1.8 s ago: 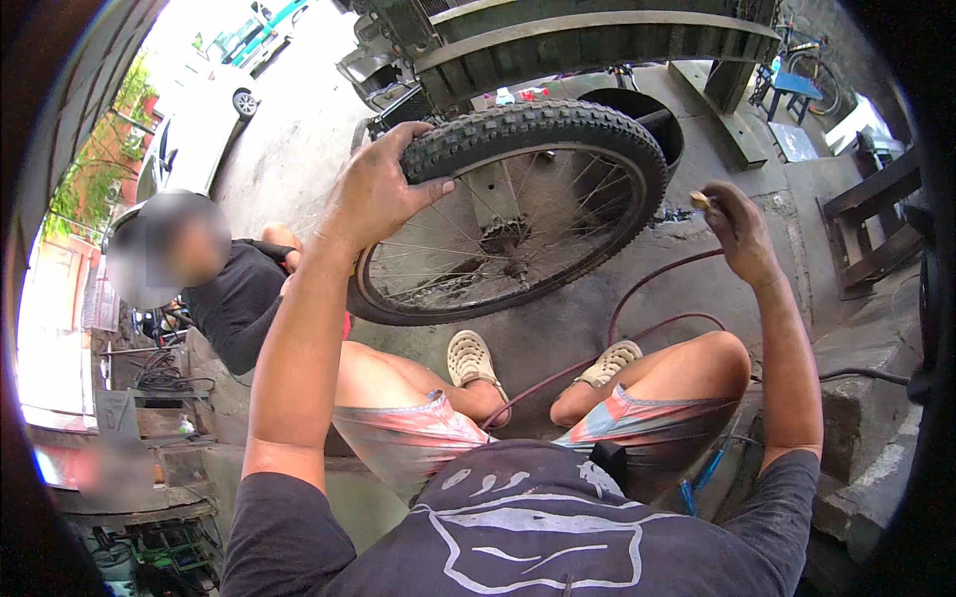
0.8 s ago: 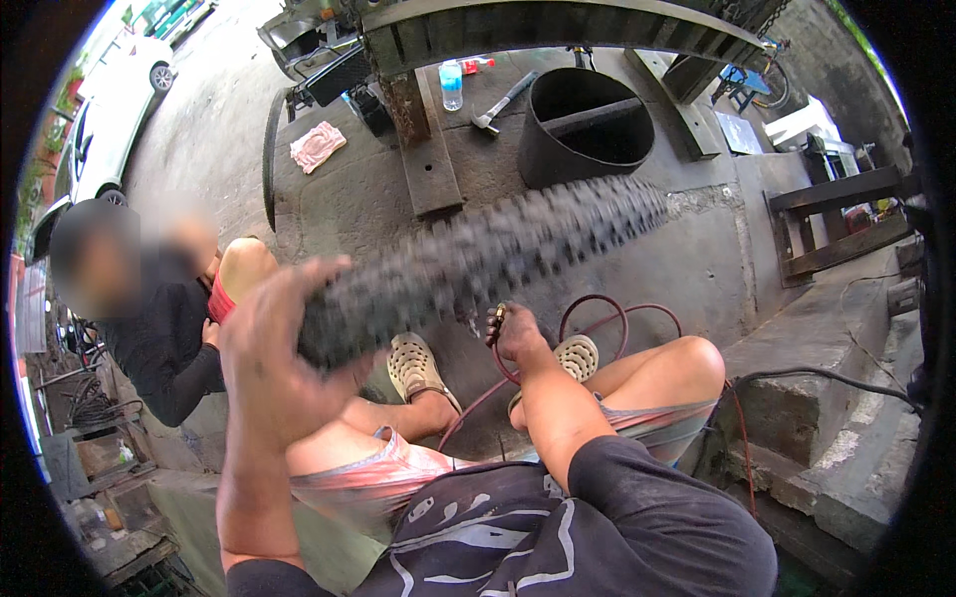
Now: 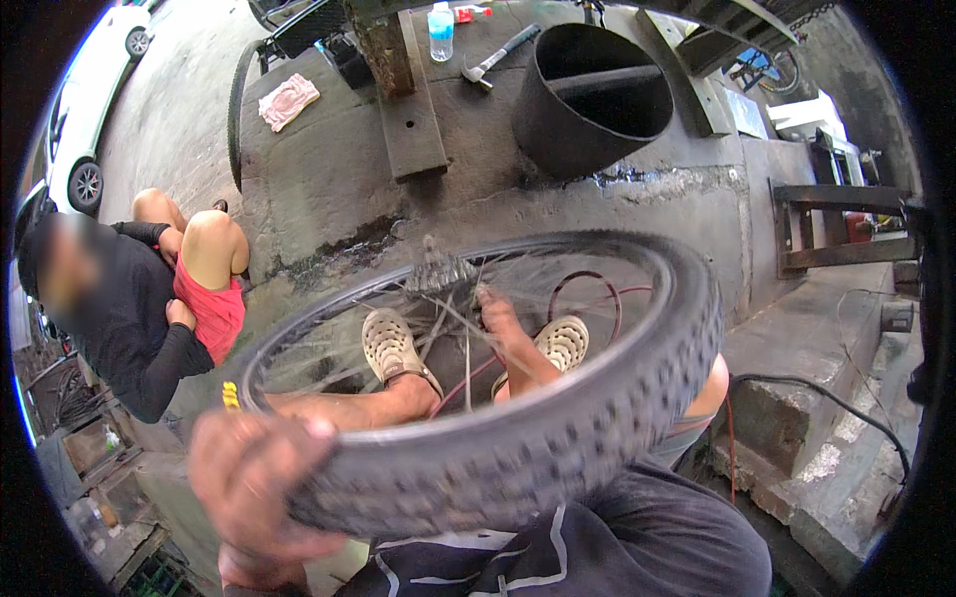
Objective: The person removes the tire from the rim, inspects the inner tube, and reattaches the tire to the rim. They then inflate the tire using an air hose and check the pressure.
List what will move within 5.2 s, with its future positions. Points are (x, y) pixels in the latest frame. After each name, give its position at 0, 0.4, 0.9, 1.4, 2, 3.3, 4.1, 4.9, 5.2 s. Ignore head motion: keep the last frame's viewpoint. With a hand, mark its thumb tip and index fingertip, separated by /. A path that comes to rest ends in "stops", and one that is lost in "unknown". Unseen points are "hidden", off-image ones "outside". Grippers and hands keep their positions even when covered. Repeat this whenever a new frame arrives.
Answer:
bicycle wheel with knobby black tire: (466, 373) (524, 218) (553, 216) (547, 218) (549, 211) (552, 219) (548, 216) (551, 230) (553, 228)
left hand: (384, 527)/(319, 423) (389, 284)/(357, 111) (405, 296)/(341, 131) (396, 317)/(326, 156) (381, 308)/(312, 126) (394, 326)/(320, 159) (392, 326)/(319, 158) (394, 336)/(329, 173) (403, 322)/(334, 162)
right hand: (475, 287)/(467, 295) (476, 258)/(472, 267) (465, 246)/(468, 253) (474, 252)/(466, 261) (472, 256)/(466, 263) (473, 260)/(475, 265) (473, 250)/(472, 262) stops

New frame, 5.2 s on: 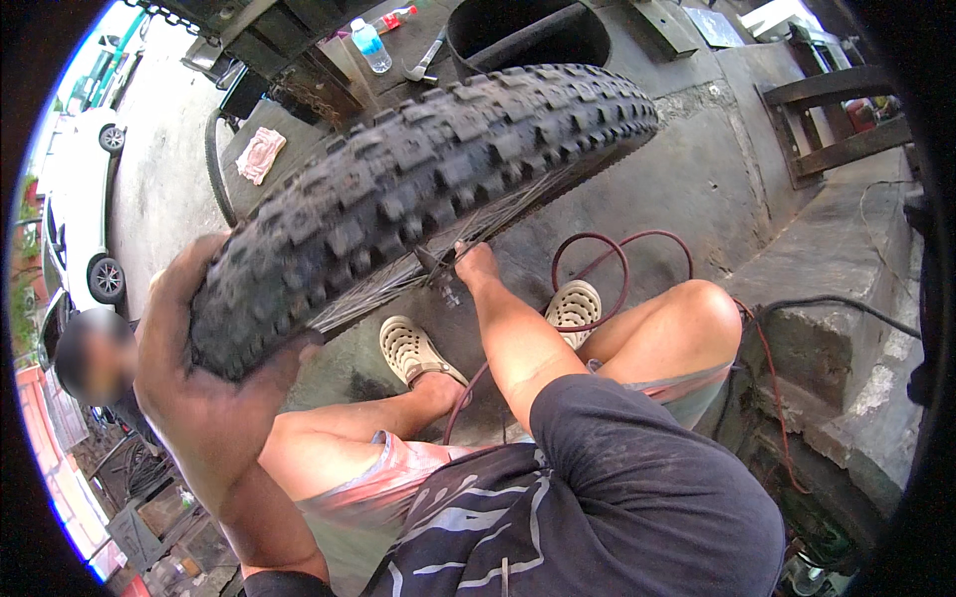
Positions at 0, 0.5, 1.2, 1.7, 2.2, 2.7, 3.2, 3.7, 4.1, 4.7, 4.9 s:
bicycle wheel with knobby black tire: (421, 212) (405, 256) (396, 297) (380, 294) (373, 273) (380, 293) (390, 281) (447, 215) (429, 209) (365, 226) (351, 233)
red air hose with brass chuck: (575, 236) (619, 223) (608, 204) (554, 256) stops
left hand: (310, 337)/(219, 239) (272, 310)/(213, 232) (291, 310)/(232, 243) (277, 339)/(210, 272) (260, 310)/(205, 279) (305, 307)/(260, 256) (252, 364)/(191, 325) (283, 210)/(238, 164) (256, 220)/(217, 187) (209, 292)/(187, 273) (213, 305)/(185, 286)
right hand: (458, 243)/(463, 253) (565, 243)/(571, 241) (551, 248)/(565, 244) (407, 288)/(389, 157) (399, 241)/(393, 138) (475, 193)/(457, 88) (562, 172)/(527, 31) (674, 92)/(612, 21) (618, 73)/(568, 1) (382, 69)/(370, 7) (356, 70)/(345, 7)

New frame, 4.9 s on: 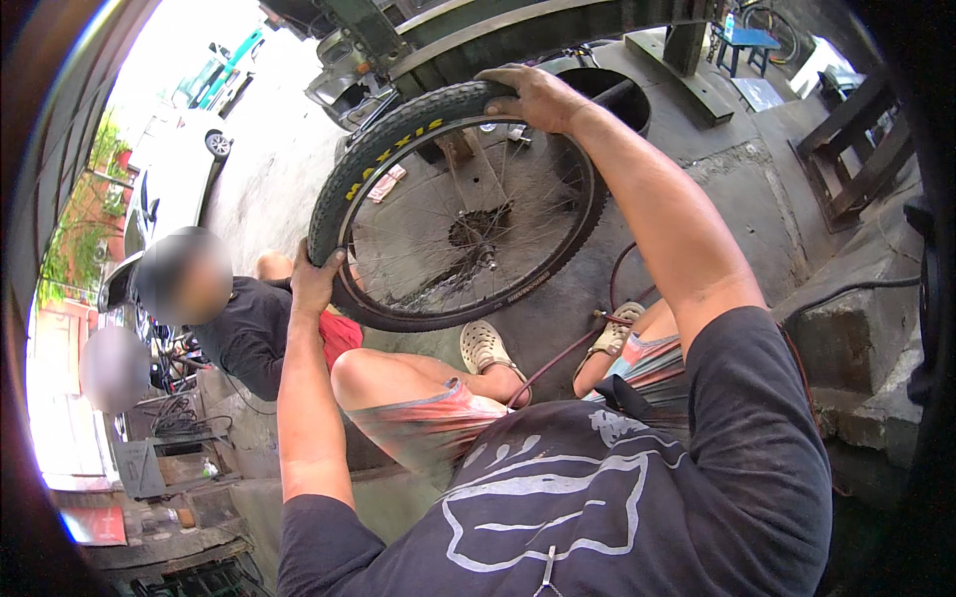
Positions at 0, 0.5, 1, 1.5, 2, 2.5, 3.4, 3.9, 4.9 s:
bicycle wheel with knobby black tire: (466, 216) (513, 201) (580, 175) (575, 163) (529, 208) (511, 223) (512, 221) (503, 220) (528, 217)
left hand: (342, 253)/(320, 237) (417, 221)/(393, 194) (469, 225)/(417, 178) (486, 215)/(432, 178) (471, 225)/(442, 187) (491, 193)/(479, 166) (494, 230)/(465, 191) (417, 289)/(387, 242) (459, 262)/(418, 200)
right hand: (485, 110)/(479, 73) (524, 125)/(492, 43) (622, 97)/(635, 66) (623, 105)/(628, 58) (637, 152)/(618, 77) (567, 154)/(545, 106) (567, 179)/(546, 125) (632, 152)/(617, 90) (571, 192)/(561, 130)

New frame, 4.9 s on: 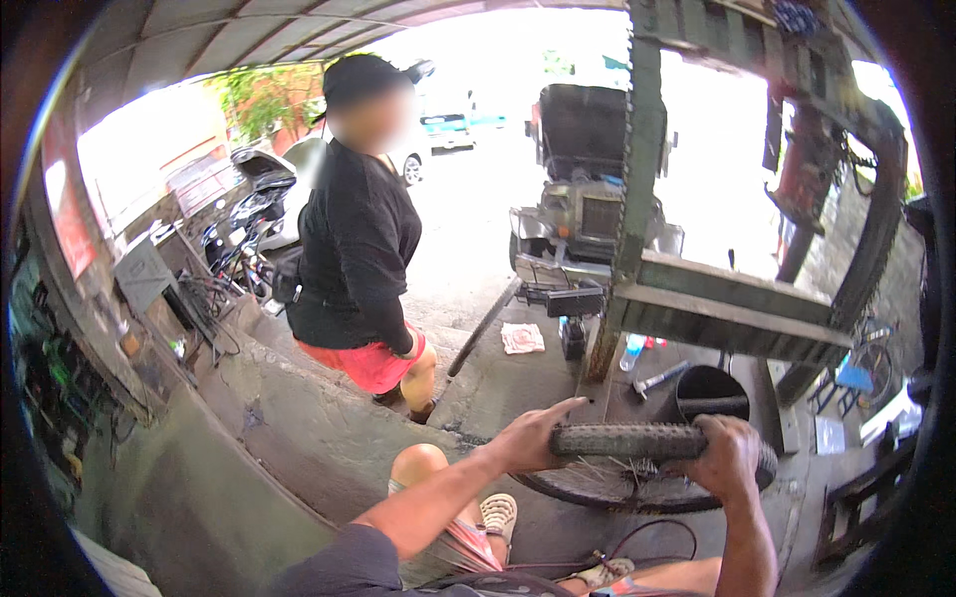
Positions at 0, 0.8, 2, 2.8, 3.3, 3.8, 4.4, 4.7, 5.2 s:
bicycle wheel with knobby black tire: (639, 466) (631, 472) (641, 444) (636, 443) (648, 457) (650, 463) (662, 473) stops
left hand: (570, 460)/(580, 401) (615, 461)/(629, 398) (619, 407)/(637, 370) (598, 383)/(615, 343) (628, 395)/(633, 354) (640, 396)/(644, 356) (658, 410)/(671, 374) (627, 422)/(650, 382) (633, 431)/(652, 390)
right hand: (675, 466)/(700, 426) (676, 462)/(698, 432) (651, 458)/(656, 436) (578, 531)/(579, 532) outside outside outside outside unknown

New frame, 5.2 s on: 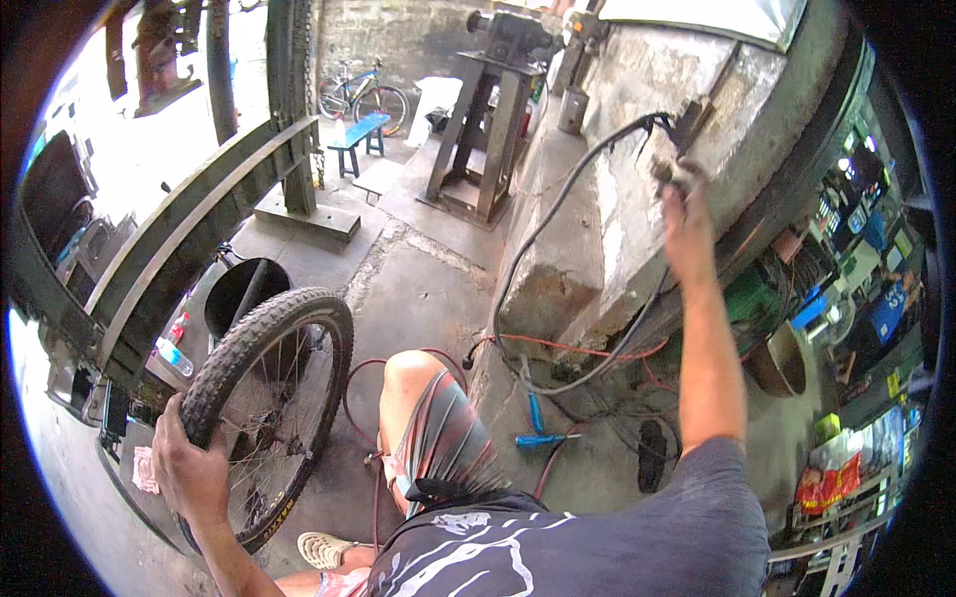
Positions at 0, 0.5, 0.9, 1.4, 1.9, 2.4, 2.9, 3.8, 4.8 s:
bicycle wheel with knobby black tire: (266, 421) (259, 423) (271, 420) (275, 414) (263, 419) (259, 419) (270, 395) (235, 439) (223, 439)
red air hose with brass chuck: (347, 400) (347, 400) (347, 400) (347, 400) (347, 400) (347, 400) (403, 378) (326, 350) (421, 272)
black power cord with plug: (620, 346) (568, 236) (570, 208) (567, 205) (562, 216) (545, 229) stops
left hand: (212, 433)/(174, 397) (209, 435)/(169, 400) (209, 434)/(169, 398) (208, 431)/(172, 394) (215, 433)/(174, 399) (194, 425)/(156, 394) (208, 413)/(171, 387) (166, 472)/(134, 460) (173, 512)/(129, 475)
right hand: (667, 189)/(678, 164) (677, 90)/(662, 70) (675, 87)/(674, 80) (668, 89)/(677, 87) (680, 91)/(682, 92) (529, 300)/(520, 281) (403, 431)/(405, 429) (296, 308)/(296, 297) (467, 160)/(455, 166)

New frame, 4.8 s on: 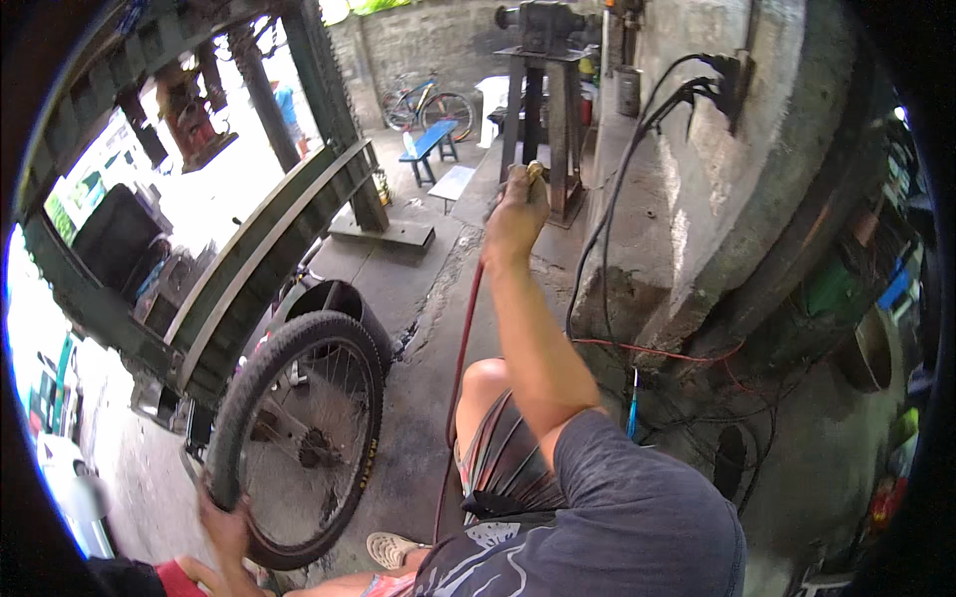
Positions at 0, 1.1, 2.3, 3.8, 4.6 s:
red air hose with brass chuck: (475, 291) (449, 296) (417, 430) (352, 517) (354, 520)
left hand: (243, 501)/(205, 469) (254, 491)/(218, 468) (246, 465)/(218, 436) (272, 487)/(234, 441) (272, 492)/(236, 447)
right hand: (515, 168)/(506, 177) (475, 148)/(482, 145) (301, 463)/(297, 471) (279, 470)/(276, 480) (280, 476)/(277, 486)

